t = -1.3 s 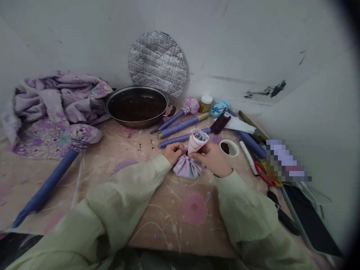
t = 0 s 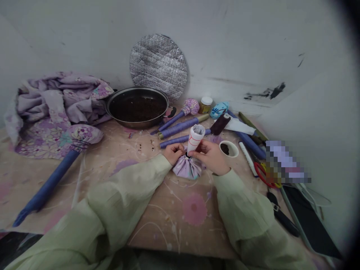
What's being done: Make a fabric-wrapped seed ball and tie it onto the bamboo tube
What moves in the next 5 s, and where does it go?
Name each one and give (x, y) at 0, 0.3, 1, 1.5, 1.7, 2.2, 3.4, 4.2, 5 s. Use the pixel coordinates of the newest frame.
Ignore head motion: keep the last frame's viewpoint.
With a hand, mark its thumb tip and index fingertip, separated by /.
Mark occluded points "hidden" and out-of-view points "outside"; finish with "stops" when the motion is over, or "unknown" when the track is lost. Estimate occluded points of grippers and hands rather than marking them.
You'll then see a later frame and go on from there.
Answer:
rolled white paper funnel: (195, 137) (197, 138) (202, 136) (209, 157) (210, 165) (199, 171) (196, 154) (193, 145) (191, 140)
left hand: (185, 152)/(181, 154) (184, 152)/(181, 155) (187, 151)/(182, 155) (179, 135)/(177, 142) (181, 146)/(188, 138) (208, 188)/(220, 164) (205, 172)/(211, 153) (201, 156)/(198, 144) (199, 152)/(196, 141)
right hand: (188, 154)/(189, 146) (189, 152)/(189, 147) (191, 150)/(192, 144) (194, 158)/(192, 154) (197, 161)/(192, 157) (197, 167)/(194, 166) (199, 158)/(195, 156) (186, 217)/(183, 217) (186, 220)/(185, 220)

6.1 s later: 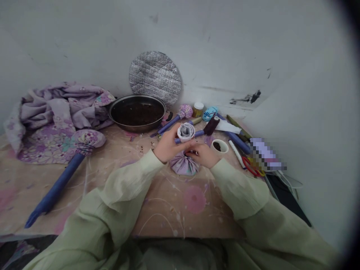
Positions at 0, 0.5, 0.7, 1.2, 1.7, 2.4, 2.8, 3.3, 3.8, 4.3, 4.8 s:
rolled white paper funnel: (186, 133) (190, 141) (188, 140) (188, 144) (190, 147) (191, 141) (191, 143) (187, 140) (183, 139) stops
left hand: (196, 144)/(190, 134) (189, 146)/(192, 135) (187, 145)/(188, 136) (186, 149)/(188, 140) (187, 154)/(190, 143) (183, 148)/(183, 141) (191, 151)/(191, 136) (188, 145)/(189, 139) (185, 145)/(188, 138) (185, 150)/(188, 144) (186, 147)/(187, 142)
right hand: (187, 154)/(185, 155) (198, 137)/(195, 130) (191, 142)/(186, 132) (188, 143)/(181, 134) (185, 143)/(178, 137) (194, 141)/(191, 137) (195, 144)/(189, 142) (193, 143)/(190, 145) (193, 140)/(192, 139) (195, 138)/(190, 140) (189, 144)/(189, 145)

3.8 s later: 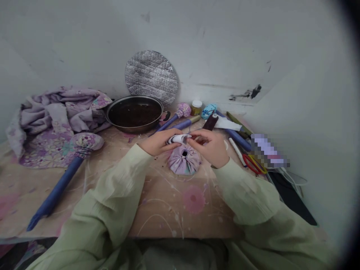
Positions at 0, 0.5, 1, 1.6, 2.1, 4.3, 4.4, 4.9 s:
rolled white paper funnel: (179, 140) (177, 141) (177, 142) (177, 142) (173, 139) (171, 144) (171, 144) (174, 144)
left hand: (180, 146)/(183, 137) (180, 150)/(184, 144) (181, 147)/(183, 142) (180, 142)/(181, 137) (178, 138)/(177, 134) (187, 144)/(180, 140) stops
right hand: (189, 140)/(187, 138) (189, 138)/(184, 140) (182, 144)/(183, 145) (179, 151)/(177, 154) (173, 157)/(167, 148) (162, 162)/(167, 157) (161, 162)/(166, 157) (197, 143)/(191, 144)

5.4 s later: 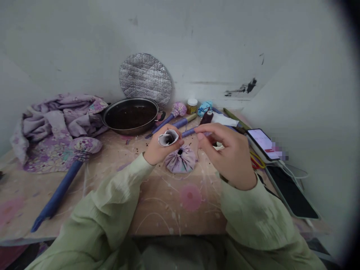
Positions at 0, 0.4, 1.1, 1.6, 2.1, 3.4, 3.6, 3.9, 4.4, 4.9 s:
rolled white paper funnel: (168, 139) (179, 139) (187, 151) (191, 145) (191, 141) (191, 144) (192, 142) (192, 140) (196, 137) (199, 135)
left hand: (185, 143)/(177, 137) (195, 145)/(187, 140) (201, 162)/(197, 144) (201, 152)/(198, 141) (201, 146)/(199, 137) (198, 151)/(205, 127) (194, 153)/(201, 126) (170, 150)/(171, 139) (162, 166)/(161, 168) (155, 160)/(157, 160)
right hand: (201, 136)/(196, 136) (203, 135)/(198, 134) (189, 144)/(183, 147) (200, 138)/(196, 138) (201, 136)/(196, 138) (181, 152)/(188, 157) (183, 151)/(185, 149) (190, 145)/(192, 149) (195, 141)/(193, 144) (197, 140)/(196, 141)

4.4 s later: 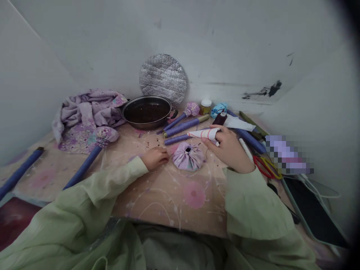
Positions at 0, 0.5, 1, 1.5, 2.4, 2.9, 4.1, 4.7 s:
rolled white paper funnel: (206, 135) (209, 133) (209, 134) (206, 137) (205, 139) (190, 131) (191, 142) hidden
small white cup of seeds: (225, 139) (225, 139) (225, 139) (225, 139) (225, 139) (225, 139) (228, 140) (219, 119)
left hand: (169, 161)/(168, 163) (163, 154)/(165, 155) (159, 148)/(160, 146) (161, 140)/(160, 141) (207, 144)/(212, 139) (203, 137)/(198, 135) (197, 150)/(195, 138) (192, 147)/(194, 143)
right hand: (204, 139)/(202, 141) (206, 137)/(205, 139) (206, 138)/(205, 139) (204, 140)/(203, 144) (200, 146)/(202, 151) (214, 130)/(206, 129) (218, 145)/(231, 137) (207, 132)/(220, 108)

